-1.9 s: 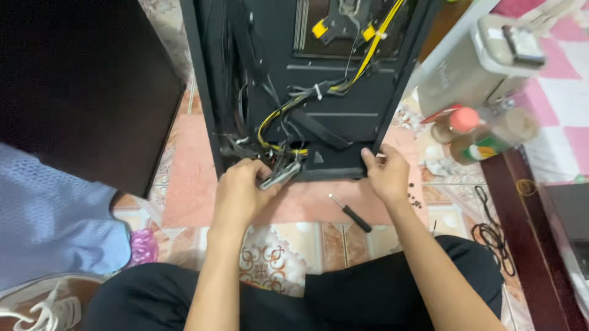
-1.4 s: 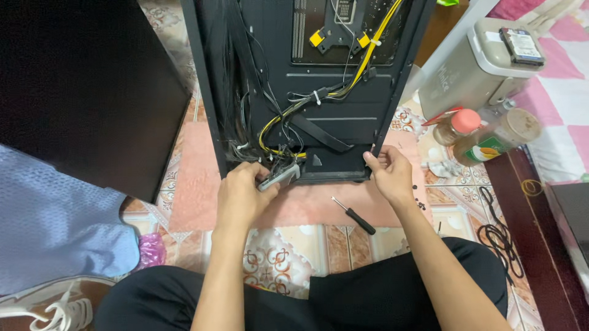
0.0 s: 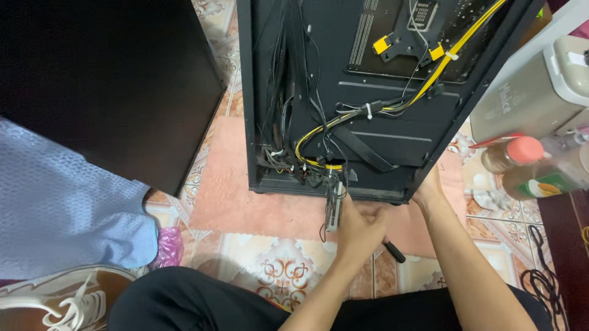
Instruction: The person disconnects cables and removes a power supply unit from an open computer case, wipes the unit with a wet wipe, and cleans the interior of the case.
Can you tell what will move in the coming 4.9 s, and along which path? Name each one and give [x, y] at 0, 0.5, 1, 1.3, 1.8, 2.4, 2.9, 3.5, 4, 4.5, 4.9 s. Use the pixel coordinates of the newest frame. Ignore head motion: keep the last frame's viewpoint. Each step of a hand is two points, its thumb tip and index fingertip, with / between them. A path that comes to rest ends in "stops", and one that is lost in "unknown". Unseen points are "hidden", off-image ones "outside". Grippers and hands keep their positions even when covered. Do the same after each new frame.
black power supply unit: [375, 179] [376, 182] [375, 184] [375, 184] [372, 183] [371, 183] [365, 183] [359, 186] [365, 187] stops
slim silver drive with cables: [334, 206] [334, 213] [317, 221] [314, 222] [345, 237] stops
left hand: [380, 210]/[337, 185] [389, 224]/[341, 193] [388, 226]/[344, 195] [389, 228]/[343, 195] [384, 233]/[361, 212] [245, 116]/[220, 103] [250, 129]/[250, 131] [252, 125]/[251, 129] [251, 124]/[249, 130] [250, 126]/[249, 130] [253, 123]/[253, 128]
right hand: [407, 137]/[396, 142] [414, 138]/[400, 142] [419, 140]/[401, 143] [423, 141]/[402, 144] [434, 139]/[408, 140] [427, 188]/[424, 186] [370, 183]/[409, 169] [374, 185]/[404, 176] [397, 189]/[407, 187] [424, 173]/[410, 190] [406, 171]/[402, 197]

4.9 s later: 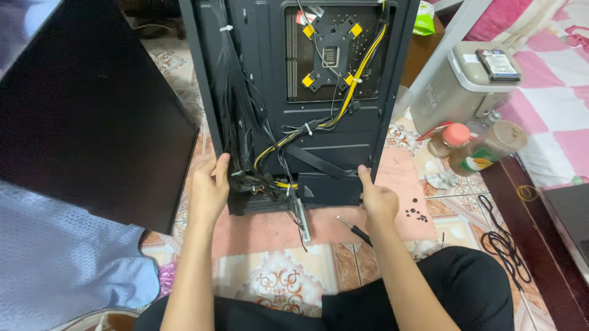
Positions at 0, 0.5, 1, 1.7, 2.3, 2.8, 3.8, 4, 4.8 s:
black power supply unit: [331, 188] [333, 186] [331, 192] [329, 198] [329, 204] [331, 213] [323, 243] [319, 244] [316, 247]
left hand: [228, 154]/[228, 158] [229, 152]/[231, 158] [229, 153]/[230, 156] [228, 152]/[227, 152] [227, 153]/[228, 155] [226, 156]/[226, 172] [225, 159]/[226, 172] [225, 160]/[227, 171] [224, 160]/[221, 177]
right hand: [360, 169]/[364, 191] [354, 164]/[375, 180] [355, 179]/[354, 204] [350, 192]/[350, 217] [352, 202]/[352, 225] [332, 228]/[330, 242] [298, 289]/[297, 282] [292, 290]/[286, 275] [287, 289]/[286, 270]

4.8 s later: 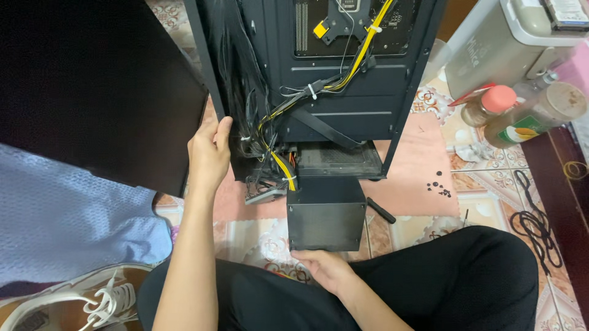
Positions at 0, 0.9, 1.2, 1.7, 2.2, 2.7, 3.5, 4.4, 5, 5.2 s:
black power supply unit: [326, 214] [325, 213] [328, 218] [335, 218] [341, 208] [344, 207] [344, 209] [331, 219] [327, 215] [325, 216]
left hand: [228, 120]/[226, 139] [235, 125]/[212, 114] [233, 136]/[225, 120] [230, 135]/[221, 119] [233, 134]/[235, 140] [236, 134]/[229, 119] [215, 146]/[216, 168] [320, 223]/[313, 194] [294, 200]/[295, 193] [278, 192]/[295, 183]
right hand: [294, 254]/[295, 236] [348, 241]/[356, 192] [353, 247]/[362, 194] [353, 236]/[371, 191] [376, 200]/[358, 203] [368, 200]/[346, 204] [381, 201]/[357, 206] [361, 231]/[355, 198] [352, 232]/[347, 192] [351, 235]/[348, 199]

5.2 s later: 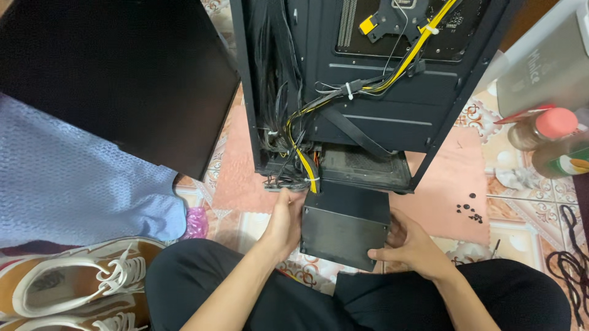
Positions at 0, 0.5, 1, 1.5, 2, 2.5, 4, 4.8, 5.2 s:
black power supply unit: [344, 227] [342, 228] [341, 229] [355, 233] [357, 227] [369, 219] [386, 202] stops
left hand: [299, 194]/[318, 187] [291, 196]/[312, 185] [293, 196]/[307, 192] [310, 195]/[313, 206] [312, 193]/[313, 205] [300, 198]/[312, 207] [321, 213]/[327, 215] [327, 215]/[331, 218] [323, 218]/[332, 213]
right hand: [370, 251]/[371, 212] [366, 252]/[364, 212] [365, 253]/[366, 213] [385, 235]/[374, 219] [395, 224]/[379, 219] [415, 209]/[386, 220] [398, 233]/[361, 242] [400, 230]/[361, 243] [391, 242]/[358, 242]

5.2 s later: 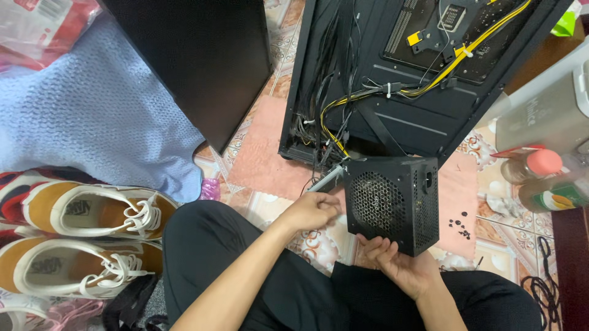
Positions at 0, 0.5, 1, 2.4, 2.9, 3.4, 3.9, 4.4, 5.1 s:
black power supply unit: [392, 203] [390, 205] [390, 206] [345, 223] [352, 222] stops
left hand: [335, 208]/[342, 206] [369, 202]/[359, 180] [343, 197]/[339, 185] [331, 147]/[289, 94] [293, 132]/[291, 99] [288, 131]/[288, 106] [318, 144]/[292, 100] [344, 142]/[288, 97] [332, 141]/[283, 97]
right hand: [391, 241]/[360, 237] [391, 237]/[359, 239] [392, 237]/[361, 239] [368, 247]/[369, 210] [375, 240]/[372, 208] [377, 187]/[385, 189] [321, 164]/[334, 139] [333, 170]/[340, 138] [346, 147]/[346, 158]

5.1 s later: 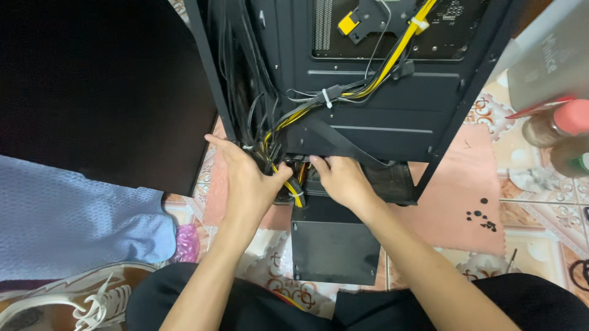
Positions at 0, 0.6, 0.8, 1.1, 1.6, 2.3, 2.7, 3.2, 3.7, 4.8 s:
left hand: [285, 166]/[207, 132] [282, 168]/[209, 129] [284, 169]/[209, 130] [297, 173]/[214, 140] [284, 173]/[214, 140] [294, 176]/[212, 143] [254, 173]/[232, 144] [235, 170]/[230, 154] [214, 150]/[201, 136] [502, 191]/[497, 179]
right hand: [312, 160]/[318, 171] [300, 161]/[309, 166] [302, 160]/[308, 165] [301, 163]/[313, 164] [305, 163]/[310, 161] [427, 239]/[420, 223] [450, 245]/[445, 230] [473, 220]/[483, 233] [539, 195]/[547, 181] [557, 188]/[562, 176]

